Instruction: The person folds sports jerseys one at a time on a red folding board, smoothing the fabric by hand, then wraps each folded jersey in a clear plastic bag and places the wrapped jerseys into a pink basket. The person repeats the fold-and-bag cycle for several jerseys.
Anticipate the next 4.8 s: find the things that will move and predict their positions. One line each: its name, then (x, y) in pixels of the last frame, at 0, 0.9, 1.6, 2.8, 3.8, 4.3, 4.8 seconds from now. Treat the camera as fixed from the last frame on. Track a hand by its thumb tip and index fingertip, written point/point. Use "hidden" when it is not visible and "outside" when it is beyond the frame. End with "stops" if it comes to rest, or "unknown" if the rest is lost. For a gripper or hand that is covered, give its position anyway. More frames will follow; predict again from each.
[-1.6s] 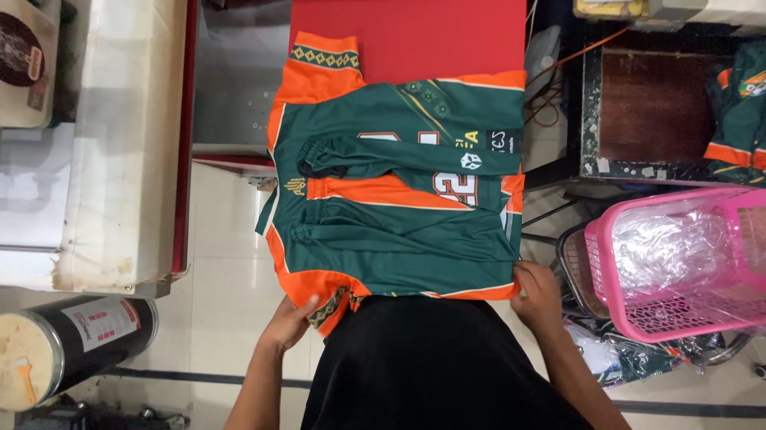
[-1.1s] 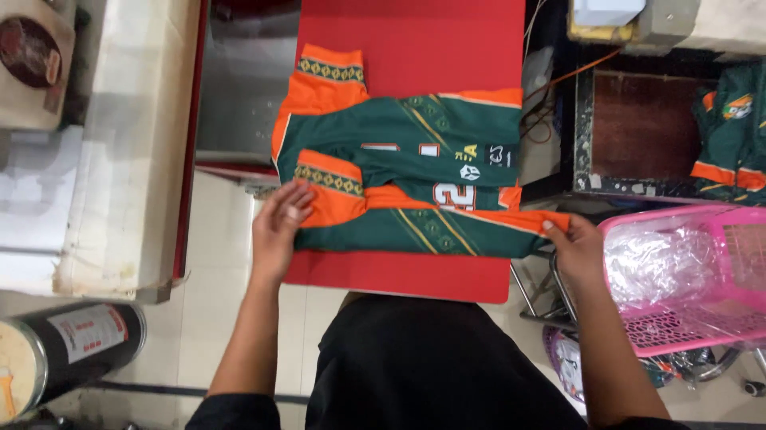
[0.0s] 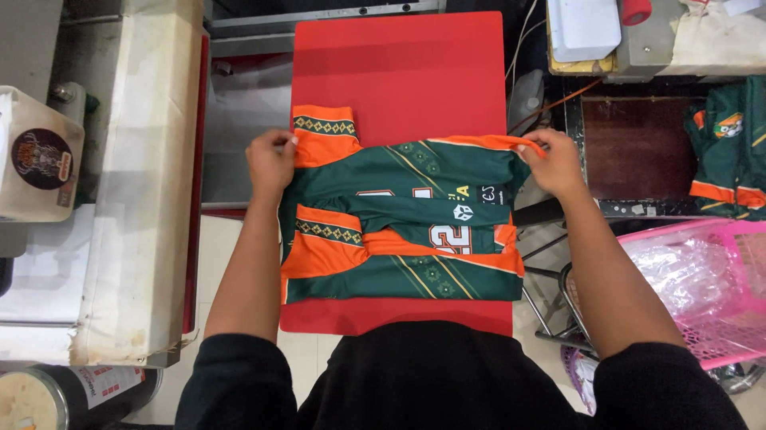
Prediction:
green and orange jersey: (401, 217) (411, 237) (427, 246) (380, 233) (451, 215) (454, 226) (454, 226)
left hand: (293, 129)/(290, 126) (392, 257)/(381, 219) (412, 258)/(405, 233) (339, 245)/(330, 240) (450, 186)/(443, 152) (457, 216)/(445, 185) (594, 298)/(599, 278)
right hand: (516, 143)/(518, 134) (514, 214)/(493, 214) (499, 216)/(494, 202) (356, 198)/(341, 178) (456, 174)/(470, 137) (466, 231)/(473, 198) (635, 298)/(646, 284)

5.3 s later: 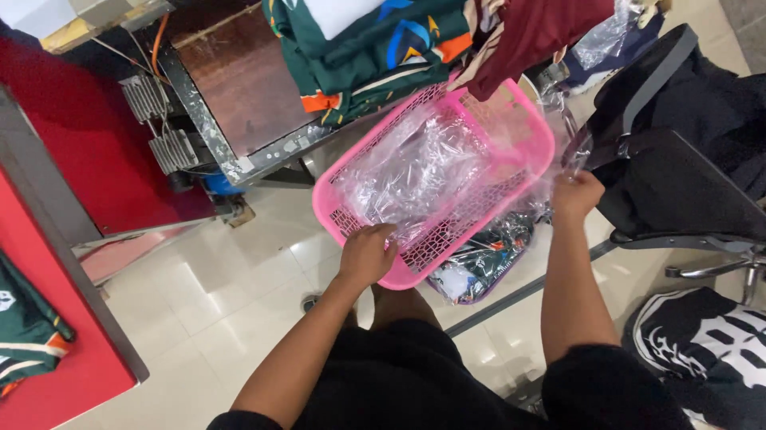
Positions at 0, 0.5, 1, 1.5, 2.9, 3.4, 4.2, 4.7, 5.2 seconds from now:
clear plastic bag: hidden (386, 169) (338, 188) (347, 168) (238, 217) (210, 240) (280, 287) (269, 248) (260, 213)
clear plastic bag: (527, 179) (397, 176) (348, 209) (376, 198) (497, 130) (467, 155) stops
left hand: (397, 243)/(395, 227) (383, 200)/(379, 189) (289, 189)/(300, 181) (317, 198)/(295, 171) (121, 230)/(130, 233) (93, 281)/(129, 264) (239, 361)/(247, 339) (238, 340)/(250, 330) (284, 330)/(291, 320)
right hand: (562, 155)/(582, 159) (399, 237)/(395, 220) (390, 266)/(379, 206) (395, 199)/(384, 185) (560, 121)/(555, 119) (433, 99)/(445, 72) (247, 298)/(247, 284) (294, 281)/(299, 274) (431, 209)/(438, 195)

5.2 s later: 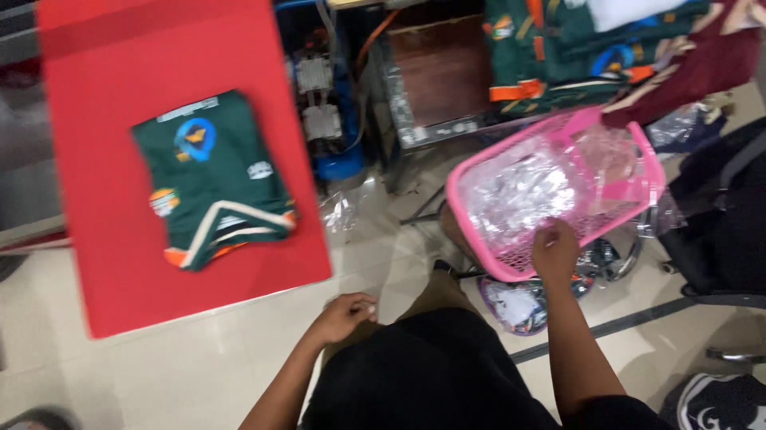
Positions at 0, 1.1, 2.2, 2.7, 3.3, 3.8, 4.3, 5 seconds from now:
green and orange jersey: (215, 177) (215, 177) (215, 177) (215, 177) (215, 177) (215, 177) (238, 170) (277, 211)
clear plastic bag: (628, 179) (607, 220) (353, 241) (184, 281) (88, 172) (137, 143) (107, 140) (107, 140)
left hand: (372, 310)/(375, 304) (541, 211)/(517, 179) (265, 233)/(281, 222) (155, 264)/(195, 253) (154, 192)/(105, 157) (197, 142)/(196, 112) (178, 267)/(163, 250) (247, 284)/(254, 281)
right hand: (539, 223)/(546, 213) (618, 237)/(627, 237) (561, 209)/(566, 176) (302, 198)/(283, 130) (290, 103)/(289, 101) (284, 198)/(273, 186) (307, 193)/(319, 181) (350, 236)/(350, 221)

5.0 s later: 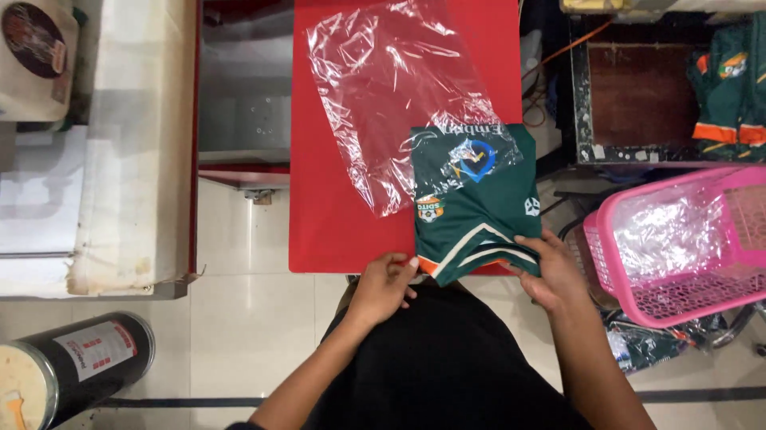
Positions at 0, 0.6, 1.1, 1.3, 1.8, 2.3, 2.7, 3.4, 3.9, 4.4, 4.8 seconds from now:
green and orange jersey: (476, 201) (468, 188) (474, 184) (485, 210) (460, 264) (485, 237) (489, 280) (457, 256) (434, 185) (353, 85) (357, 80)
clear plastic bag: (407, 102) (407, 102) (400, 92) (396, 94) (393, 101) (377, 99) (384, 114) (381, 106) (372, 103) stops
left hand: (417, 262)/(409, 260) (461, 254)/(442, 262) (398, 207)/(398, 201) (384, 197)/(395, 179) (371, 184)/(389, 159) (348, 191)/(357, 182) (368, 241)/(374, 235) (375, 193)/(370, 191) (380, 196)/(378, 194) (380, 177)/(374, 177) (347, 176)/(327, 166)
right hand: (520, 241)/(517, 225) (445, 290)/(460, 213) (489, 254)/(490, 215) (526, 272)/(525, 235) (557, 305)/(532, 272) (575, 282)/(554, 249) (590, 312)/(550, 280) (540, 278)/(516, 251) (476, 237)/(469, 201) (381, 146)/(388, 83) (362, 163)/(355, 111)

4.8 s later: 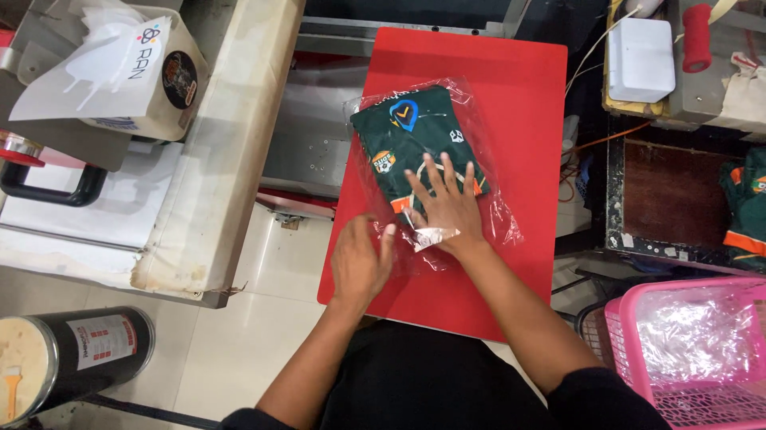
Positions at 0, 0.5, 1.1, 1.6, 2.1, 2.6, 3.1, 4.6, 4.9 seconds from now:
green and orange jersey: (416, 146) (423, 150) (424, 152) (435, 167) (440, 199) (440, 199) (445, 201) (446, 198) (452, 200)
clear plastic bag: (431, 170) (432, 175) (433, 176) (442, 191) (445, 224) (445, 224) (448, 219) (445, 202) (455, 202)
left hand: (394, 228)/(377, 216) (386, 255)/(377, 235) (377, 271)/(380, 279) (387, 294)/(387, 308) (388, 274)/(370, 240) (436, 203)/(417, 166) (388, 319)/(398, 302) (439, 284)/(431, 253) (429, 275)/(438, 261)
right hand: (406, 217)/(409, 171) (407, 190)/(413, 156) (518, 232)/(525, 232) (543, 253)/(546, 263) (533, 258)/(550, 221) (438, 195)/(442, 159) (533, 288)/(520, 277) (518, 241)/(531, 248) (553, 255)/(554, 247)

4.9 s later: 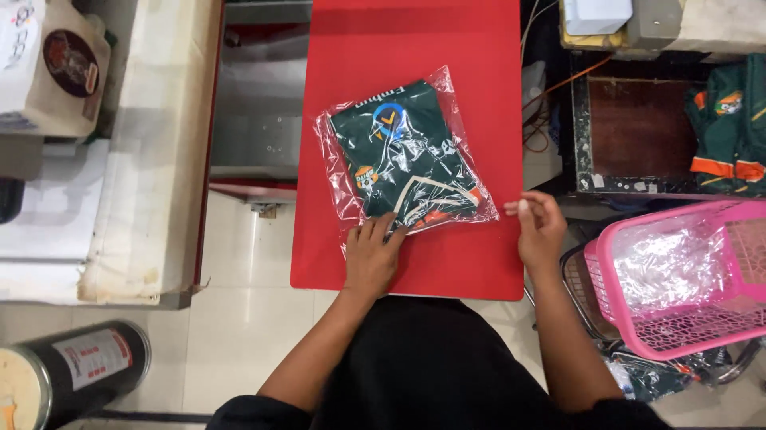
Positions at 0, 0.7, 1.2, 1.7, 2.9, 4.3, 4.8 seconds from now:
green and orange jersey: (405, 158) (457, 247) (574, 318) (738, 423) hidden hidden hidden
clear plastic bag: (405, 158) (462, 256) (578, 330) outside hidden hidden hidden
white jersey with orange sleeves: hidden hidden outside hidden outside (387, 217) (368, 199)
left hand: (398, 240)/(405, 225) (467, 311)/(466, 279) (485, 311)/(499, 278) (660, 396)/(658, 375) outside (307, 171)/(348, 154) (299, 163)/(345, 156)
right hand: (521, 202)/(521, 194) (487, 292)/(490, 278) (602, 365)/(602, 368) outside outside (326, 247)/(330, 188) (363, 197)/(350, 154)

